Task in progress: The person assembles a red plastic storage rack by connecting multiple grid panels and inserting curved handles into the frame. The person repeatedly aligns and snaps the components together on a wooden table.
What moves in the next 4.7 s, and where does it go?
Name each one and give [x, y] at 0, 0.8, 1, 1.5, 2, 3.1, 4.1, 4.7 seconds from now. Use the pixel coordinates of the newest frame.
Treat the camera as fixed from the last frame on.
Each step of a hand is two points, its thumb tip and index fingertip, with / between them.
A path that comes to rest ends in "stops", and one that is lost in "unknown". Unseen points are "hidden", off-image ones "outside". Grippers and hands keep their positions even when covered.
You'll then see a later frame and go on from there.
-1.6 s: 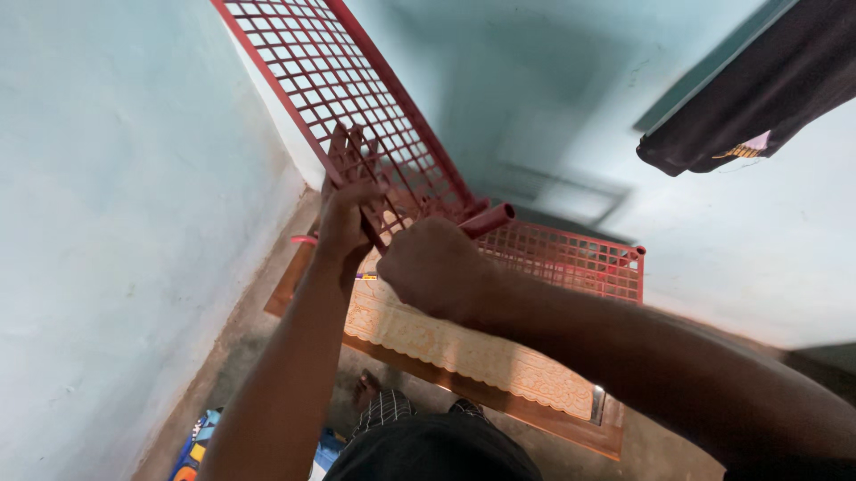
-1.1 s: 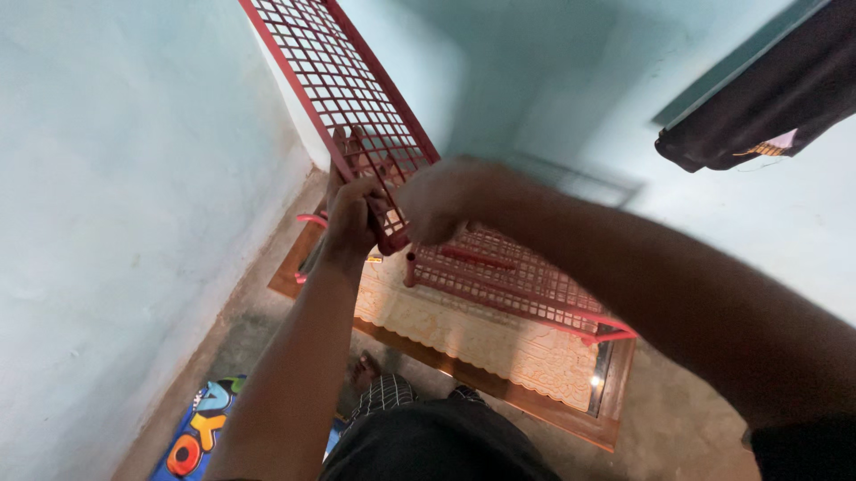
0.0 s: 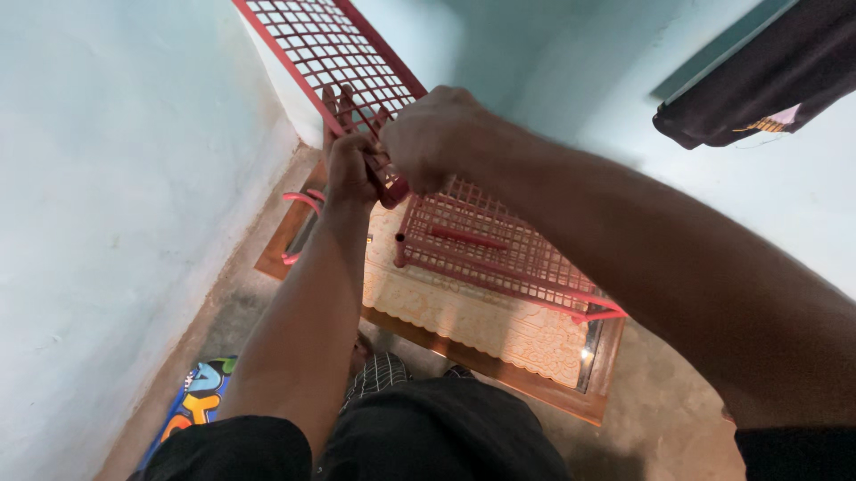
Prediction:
red plastic grid shelf panel: [334, 60] [320, 52] [304, 55] [280, 89] [274, 152] [333, 80] [223, 103] [149, 72]
straight red plastic tube: [412, 163] [420, 131] [413, 137] [332, 206] [303, 261] [356, 171] [177, 187] [15, 75]
straight red plastic tube: [469, 238] [469, 238] [469, 238] [474, 248] [477, 253] [485, 175] [415, 177] [345, 153]
left hand: [371, 142]/[348, 89] [357, 132]/[324, 79] [352, 139]/[312, 82] [303, 169]/[287, 122] [288, 236]/[268, 175] [321, 148]/[319, 91] [121, 202]/[211, 132] [251, 189]/[180, 147]
right hand: [436, 180]/[424, 164] [417, 169]/[411, 152] [413, 171]/[403, 158] [406, 206]/[371, 197] [483, 266]/[480, 237] [495, 178]/[491, 176] [382, 245]/[386, 232] [294, 215]/[308, 215]

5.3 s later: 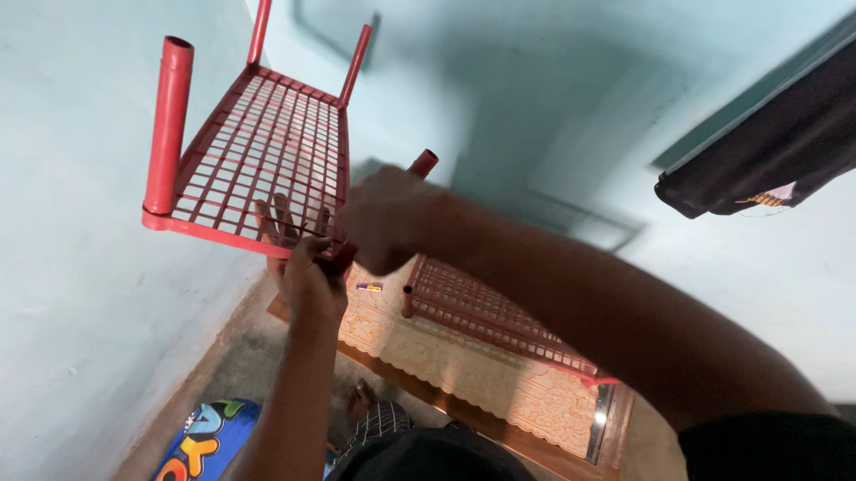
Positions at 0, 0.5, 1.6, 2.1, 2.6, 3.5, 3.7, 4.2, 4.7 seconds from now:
red plastic grid shelf panel: [272, 158] [290, 148] [279, 138] [280, 141] [280, 134] [431, 132] [475, 166] [570, 228] [568, 235]
straight red plastic tube: [169, 127] [208, 127] [195, 120] [209, 118] [218, 90] [601, 131] [694, 141] [746, 252] [711, 251]
straight red plastic tube: [385, 210] [391, 215] [384, 226] [386, 226] [398, 209] hidden hidden [712, 366] [701, 347]
left hand: [321, 240]/[268, 203] [331, 245]/[291, 204] [317, 243]/[271, 191] [321, 241]/[274, 187] [318, 219]/[295, 188] [229, 172]/[179, 149] [233, 151]/[233, 149] [400, 180]/[405, 187] [425, 194]/[427, 204]
right hand: [381, 252]/[374, 245] [403, 248]/[391, 249] [382, 251]/[385, 251] [382, 258]/[375, 253] [354, 252]/[339, 217] [595, 153]/[578, 117] [691, 197]/[660, 168] [768, 276]/[730, 272] [733, 263]/[707, 269]

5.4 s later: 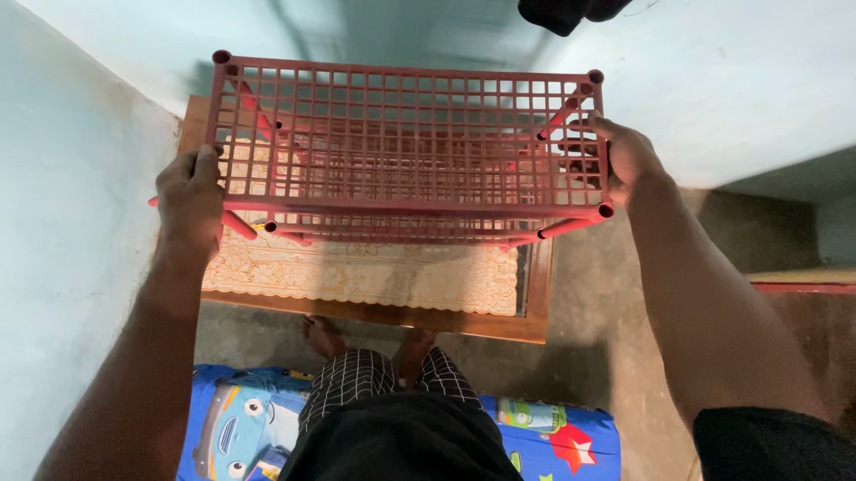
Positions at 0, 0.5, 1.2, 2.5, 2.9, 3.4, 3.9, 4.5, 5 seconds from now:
red plastic grid shelf panel: [408, 140] [408, 144] [412, 150] [410, 159] [406, 157] [412, 149] [415, 148] [398, 150] [401, 152]
straight red plastic tube: [564, 111] [566, 112] [563, 116] [566, 116] [567, 113] [549, 108] [521, 114] [476, 105] hidden
straight red plastic tube: [571, 224] [571, 226] [569, 229] [566, 237] [567, 237] [546, 226] [522, 231] hidden hidden
left hand: [206, 149]/[227, 157] [210, 152]/[229, 169] [216, 164]/[233, 174] [216, 176]/[230, 178] [207, 178]/[222, 179] [208, 173]/[227, 174] [229, 175]/[244, 170] [244, 181]/[267, 176] [338, 192]/[337, 198]
right hand: [596, 115]/[575, 129] [595, 117]/[572, 130] [593, 123]/[571, 139] [548, 233]/[554, 235] [548, 234]/[554, 238] [471, 273]/[481, 262] [275, 213]/[281, 209] [249, 102]/[269, 110] [284, 97]/[304, 95]

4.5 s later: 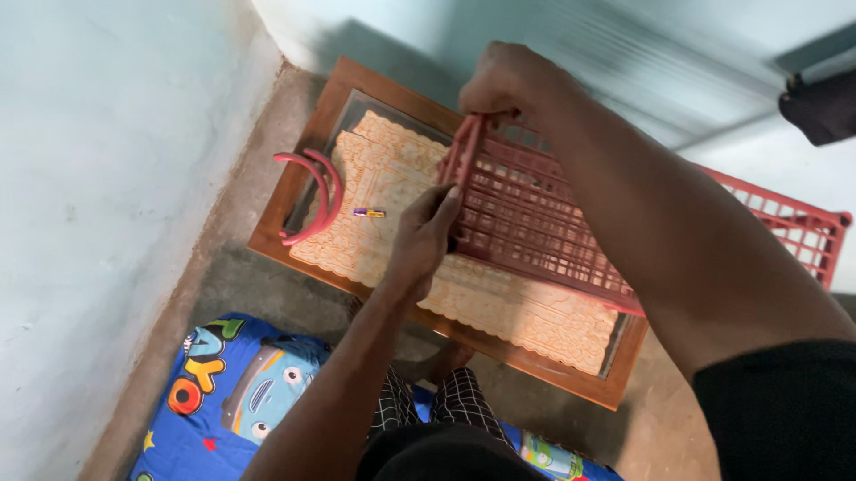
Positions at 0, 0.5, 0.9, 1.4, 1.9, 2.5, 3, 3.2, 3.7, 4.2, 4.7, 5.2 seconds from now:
red plastic grid shelf panel: [642, 220] [637, 224] [638, 219] [641, 219] [632, 210] [644, 210] [622, 175] [619, 170] [613, 159] [607, 157] [600, 152] [612, 163]
straight red plastic tube: [789, 223] hidden hidden hidden hidden [723, 230] [691, 230] [692, 230] hidden hidden hidden hidden
red plastic tiered rack base: [555, 224] [550, 213] [545, 211] [542, 211] [522, 217] [550, 242] [536, 227] [531, 229] [527, 229] [528, 230] [526, 229] [538, 228]
left hand: [452, 193]/[465, 190] [467, 203]/[459, 206] [469, 203]/[459, 206] [468, 204]/[460, 205] [426, 234]/[441, 251] [435, 232]/[445, 242] [439, 222]/[445, 234] [439, 223]/[446, 233] [439, 224]/[444, 233] [438, 225]/[446, 233] [440, 223]/[443, 232] [441, 224]/[451, 234]
right hand: [474, 108]/[489, 122] [494, 107]/[518, 114] [498, 106]/[523, 112] [501, 106]/[520, 110] [491, 108]/[516, 104] [428, 246]/[430, 234] [440, 242]/[440, 229] [440, 241]/[440, 228] [441, 241]/[441, 227] [441, 240]/[440, 226] [443, 241]/[441, 226] [442, 248]/[439, 230]

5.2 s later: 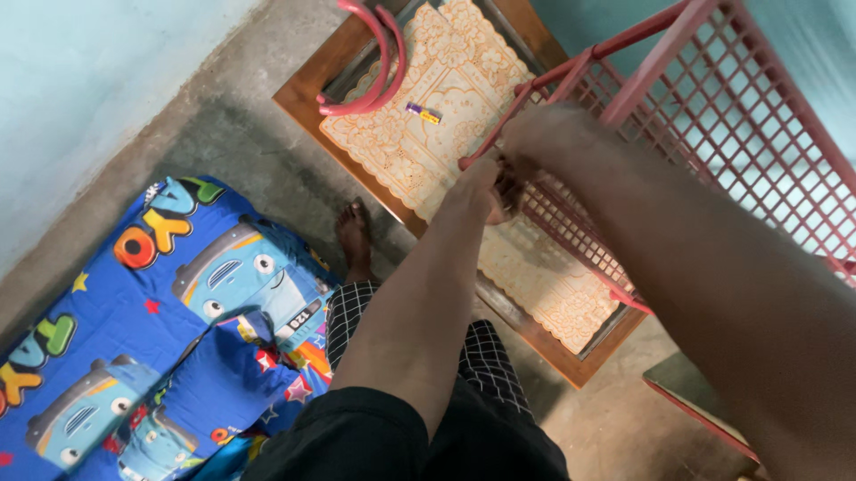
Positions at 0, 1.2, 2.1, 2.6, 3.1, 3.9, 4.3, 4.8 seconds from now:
red plastic grid shelf panel: [749, 160] [751, 216] [742, 235] [730, 243] [736, 230] [724, 187] [722, 191] [742, 206]
straight red plastic tube: hidden [855, 279] hidden hidden outside [842, 265] [831, 272] outside
straight red plastic tube: hidden [775, 371] hidden hidden hidden [709, 334] [705, 339] [735, 351]
red plastic tiered rack base: [615, 198] [629, 210] [614, 213] [584, 202] [739, 224] [687, 210] [681, 210] [672, 210]
left hand: [507, 150]/[514, 166] [512, 157]/[520, 172] [572, 84]/[577, 94] [571, 90]/[577, 96] outside [804, 100]/[767, 79] [810, 103]/[778, 77] [646, 28]/[591, 24]
right hand: [527, 178]/[525, 156] [517, 181]/[523, 169] [617, 64]/[625, 59] [614, 22]/[619, 19] outside outside outside [855, 311]/[821, 300]

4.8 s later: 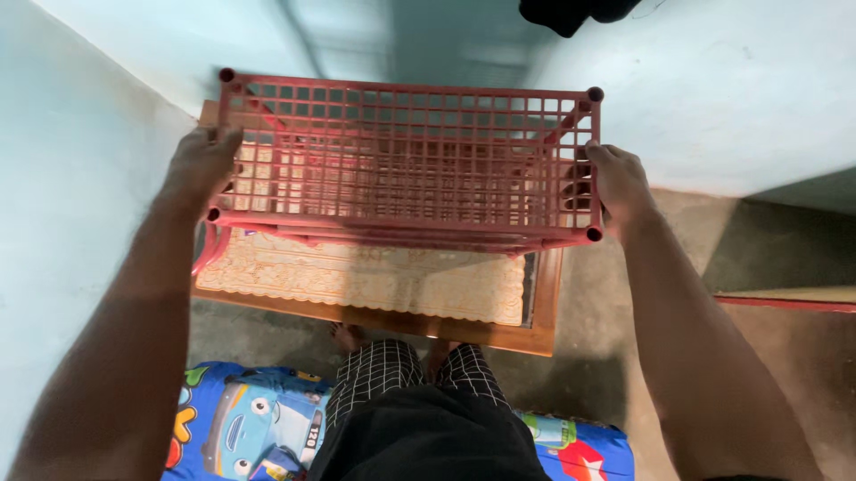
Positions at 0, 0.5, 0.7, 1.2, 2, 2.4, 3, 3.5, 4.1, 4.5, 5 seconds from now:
red plastic grid shelf panel: [408, 156] [417, 137] [412, 141] [411, 141] [425, 135] stops
curved red plastic handle: [213, 229] [213, 229] [213, 229] [213, 229] [213, 229] [230, 211] [135, 166] outside [255, 61] [262, 71] [249, 96]
left hand: [236, 130]/[231, 146] [237, 100]/[239, 105] [242, 105]/[244, 109] [224, 94]/[185, 86] [140, 270]/[132, 269] [245, 244]/[224, 232] [176, 202]/[175, 191] [122, 49]/[134, 34] [246, 169]/[254, 161] [252, 175]/[260, 166] [255, 174]/[269, 162]
right hand: [593, 146]/[574, 156] [604, 147]/[586, 158] [597, 147]/[580, 158] [605, 138]/[600, 151] [256, 313]/[266, 287] [244, 311]/[259, 298] [147, 175]/[185, 144] outside [228, 3]/[224, 15] [239, 14]/[235, 24] [227, 16]/[226, 42]

